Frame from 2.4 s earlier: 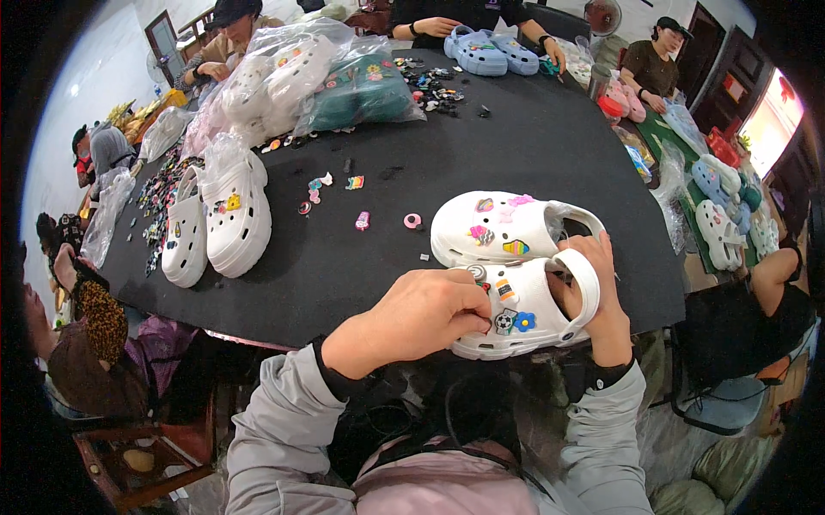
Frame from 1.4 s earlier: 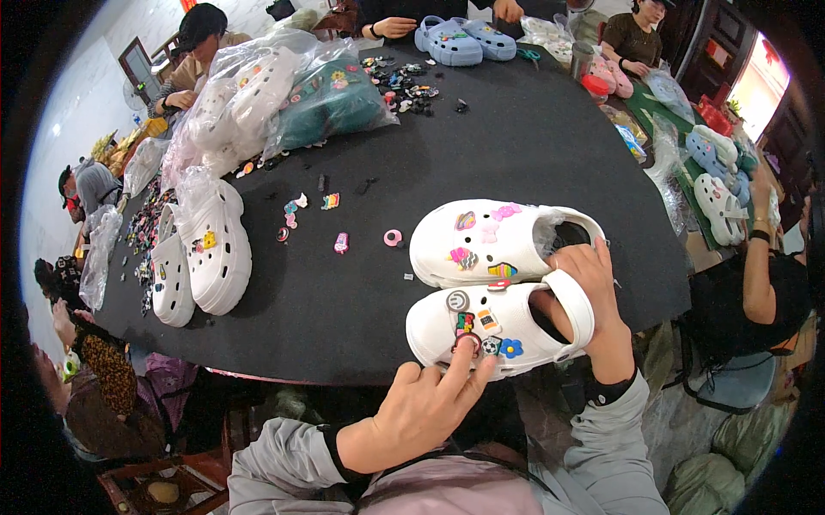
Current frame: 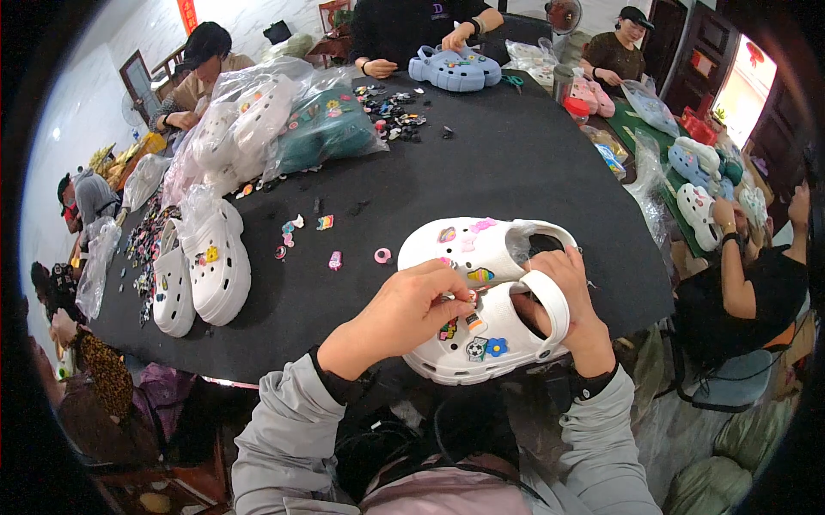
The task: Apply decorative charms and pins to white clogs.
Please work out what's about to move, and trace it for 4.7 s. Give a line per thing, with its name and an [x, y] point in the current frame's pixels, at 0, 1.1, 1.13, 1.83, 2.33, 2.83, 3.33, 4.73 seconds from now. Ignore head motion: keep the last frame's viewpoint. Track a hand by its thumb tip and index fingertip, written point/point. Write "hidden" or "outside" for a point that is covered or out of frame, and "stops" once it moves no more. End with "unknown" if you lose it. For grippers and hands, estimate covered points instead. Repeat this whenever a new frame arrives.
pair of white clogs with soccer ball and blue flower charms: [487, 299] [500, 296] [500, 295] [492, 297] [491, 300] [491, 299] [487, 302] [583, 220]
round dark charm with pink rim: [451, 297] hidden hidden hidden hidden [316, 245] stops
round pink charm: [383, 255] [383, 255] [383, 255] [383, 255] [329, 228] [448, 240] [448, 247] hidden
left hand: [467, 311]/[460, 299] [486, 330]/[470, 317] [485, 329]/[470, 316] [347, 243]/[338, 240] [336, 233]/[326, 228] [448, 245]/[444, 239] [425, 270]/[445, 260] [362, 231]/[355, 229]
right hand: [514, 297]/[525, 273] [526, 301]/[532, 277] [526, 301]/[532, 277] [522, 300]/[529, 272] [519, 301]/[530, 273] [522, 300]/[530, 272] [512, 301]/[524, 271] [620, 237]/[624, 232]

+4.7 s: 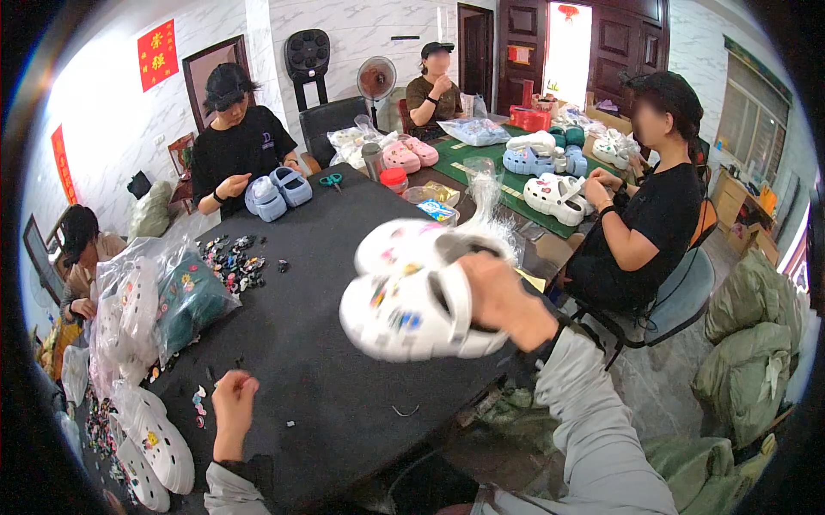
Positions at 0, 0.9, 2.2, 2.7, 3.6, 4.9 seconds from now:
pair of white clogs with soccer ball and blue flower charms: [423, 288] [516, 236] stops
pair of white clogs with LOVE and yellow sun charms: [152, 448] [152, 448] [158, 446] [152, 446] [149, 416] [367, 391]
round pink charm: hidden [244, 419] hidden [212, 394] stops
left hand: [251, 381]/[246, 381] [248, 427]/[241, 424] [151, 434]/[137, 426] [137, 438]/[127, 433] [150, 442]/[129, 427] [329, 479]/[300, 446]
right hand: [456, 289]/[460, 281] [525, 257]/[535, 245] [364, 435]/[358, 415] [366, 439]/[365, 420] [363, 433]/[362, 418] [419, 370]/[400, 333]

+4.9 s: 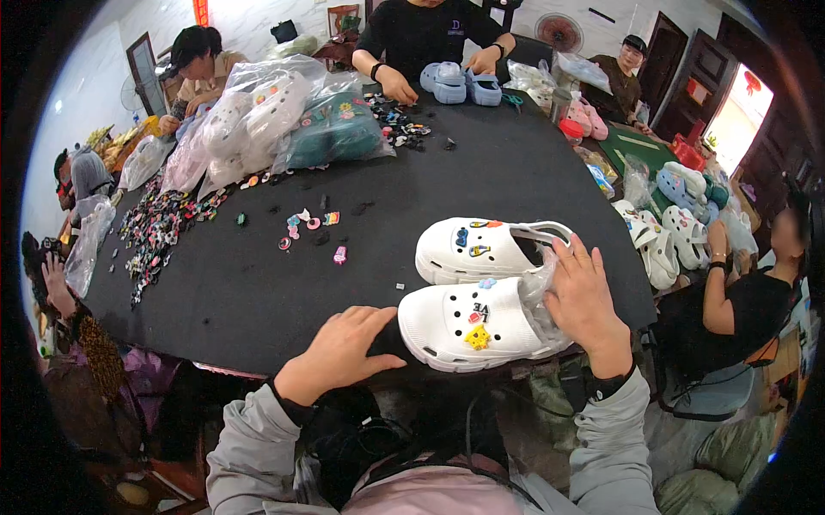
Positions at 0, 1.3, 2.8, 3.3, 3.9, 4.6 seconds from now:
pair of white clogs with LOVE and yellow sun charms: [487, 292] [470, 310] stops
round dark charm with pink rim: [321, 238] [316, 225] [461, 267] [457, 265] [453, 263] [455, 274]
left hand: [401, 361]/[392, 313] [322, 240]/[315, 238] [453, 299]/[486, 264] [453, 294]/[478, 266] [447, 272]/[453, 264] [449, 285]/[438, 250]
right hand: [546, 297]/[551, 254] [511, 310]/[507, 271] [505, 311]/[501, 276] [503, 313]/[498, 279] [508, 314]/[502, 272] [506, 314]/[500, 272]

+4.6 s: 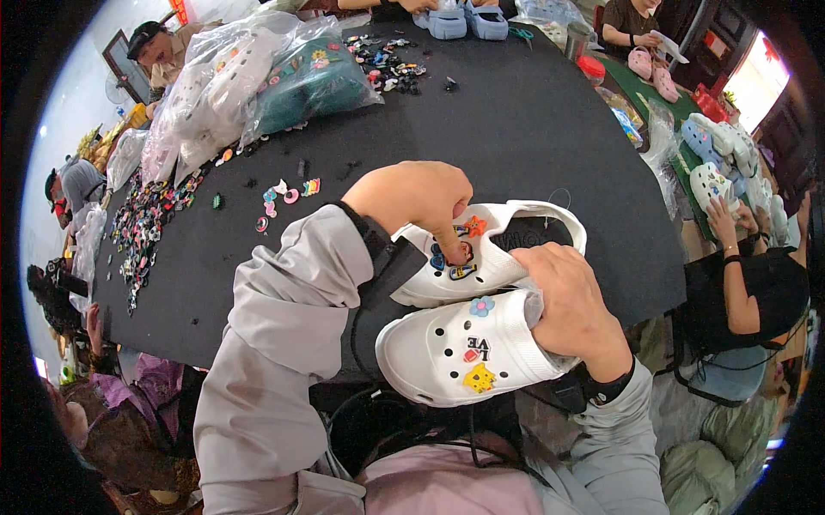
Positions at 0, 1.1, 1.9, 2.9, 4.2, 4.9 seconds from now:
round dark charm with pink rim: [462, 252] [452, 253] [446, 256] [291, 234] stops
round pink charm: [291, 196] [291, 196] [291, 196] [291, 199] [451, 361] [453, 352]
left hand: [455, 265]/[441, 220] [466, 251]/[457, 230] [454, 237]/[453, 227] [303, 208]/[296, 193] [432, 364]/[446, 351] [445, 383]/[450, 355]

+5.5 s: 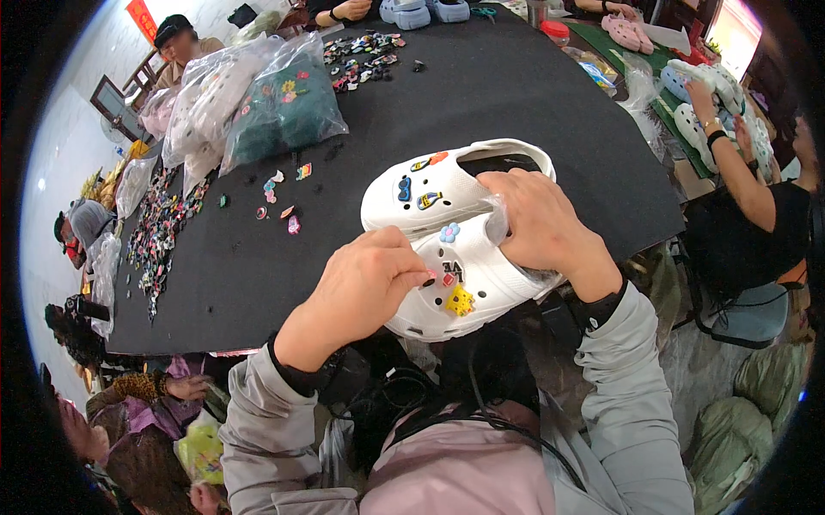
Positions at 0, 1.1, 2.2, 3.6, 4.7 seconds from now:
pair of white clogs with LOVE and yellow sun charms: [458, 237] [458, 236] [459, 237] [464, 223] [642, 132]
round pink charm: [427, 277] [415, 287] hidden [426, 258] hidden
left hand: [421, 277]/[419, 272] [417, 291]/[422, 276] [422, 287]/[420, 281] [397, 308]/[410, 280] [421, 335]/[398, 291]
right hand: [491, 229]/[485, 180] [495, 229]/[485, 178] [489, 233]/[483, 183] [497, 231]/[492, 208] [646, 161]/[658, 152]

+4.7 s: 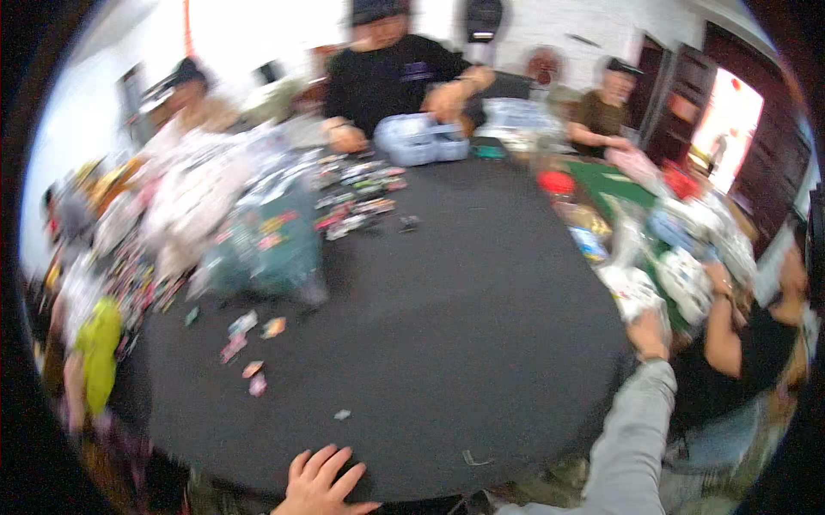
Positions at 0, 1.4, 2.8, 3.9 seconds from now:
green woven sack: hidden outside outside [265, 513]
left hand: [374, 500]/[359, 465] [237, 481]/[231, 475] outside outside
right hand: [630, 324]/[643, 313] [392, 436]/[390, 407] [415, 414]/[408, 396] [419, 405]/[414, 385]

